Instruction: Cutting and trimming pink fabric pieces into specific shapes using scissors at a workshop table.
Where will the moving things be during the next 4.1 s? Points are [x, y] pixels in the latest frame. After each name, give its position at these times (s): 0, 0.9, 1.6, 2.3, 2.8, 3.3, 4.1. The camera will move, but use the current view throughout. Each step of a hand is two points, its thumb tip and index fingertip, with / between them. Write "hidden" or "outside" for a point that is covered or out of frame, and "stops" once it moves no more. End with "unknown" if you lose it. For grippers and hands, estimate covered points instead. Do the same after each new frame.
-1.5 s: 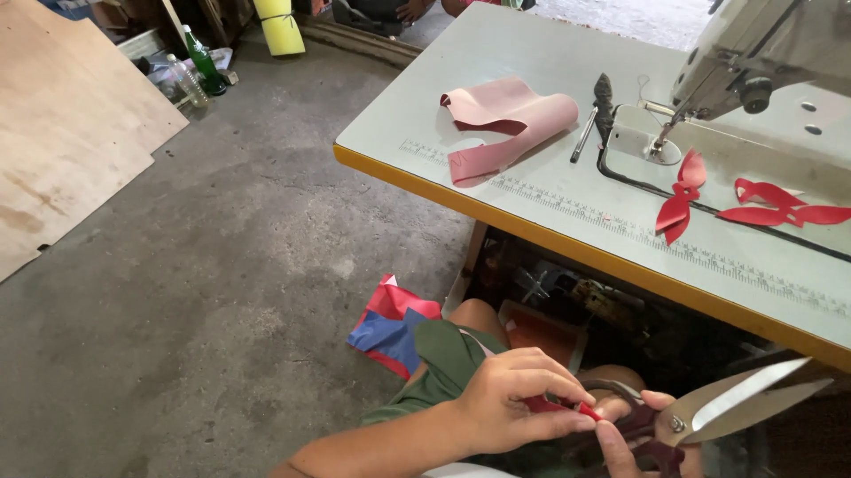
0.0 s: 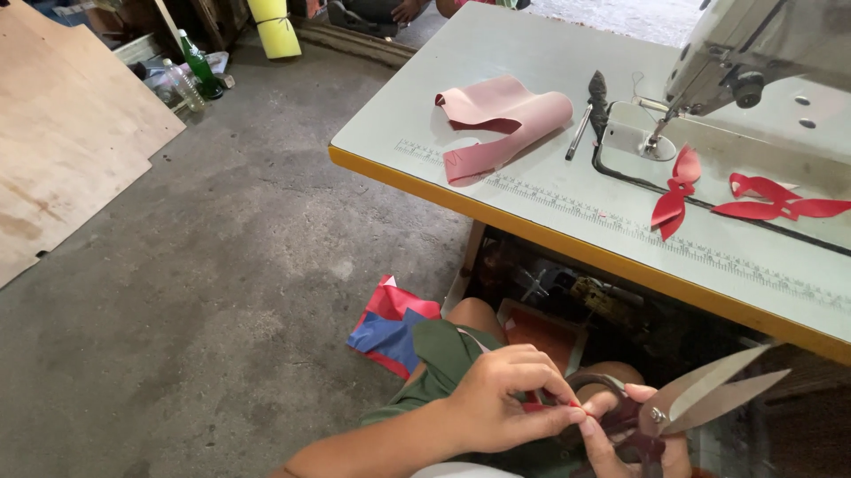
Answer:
large scissors with dark handles: [658, 416] [630, 412] [573, 390] [585, 397] [586, 388] [623, 391] [621, 388]
folded red leaf-shaped fabric piece: [548, 406] [542, 352] [542, 282] [560, 292] [563, 311] [618, 357] [617, 352]
left hand: [583, 415]/[572, 407] [546, 388]/[553, 373] [571, 326]/[567, 312] [582, 339]/[585, 322] [587, 338]/[573, 269] [623, 366]/[612, 359] [617, 360]/[607, 355]
right hand: [585, 418]/[626, 388] [567, 408]/[608, 383] [561, 427]/[551, 377] [574, 417]/[556, 386] [576, 416]/[559, 387] [624, 425]/[605, 358] [628, 411]/[582, 399]

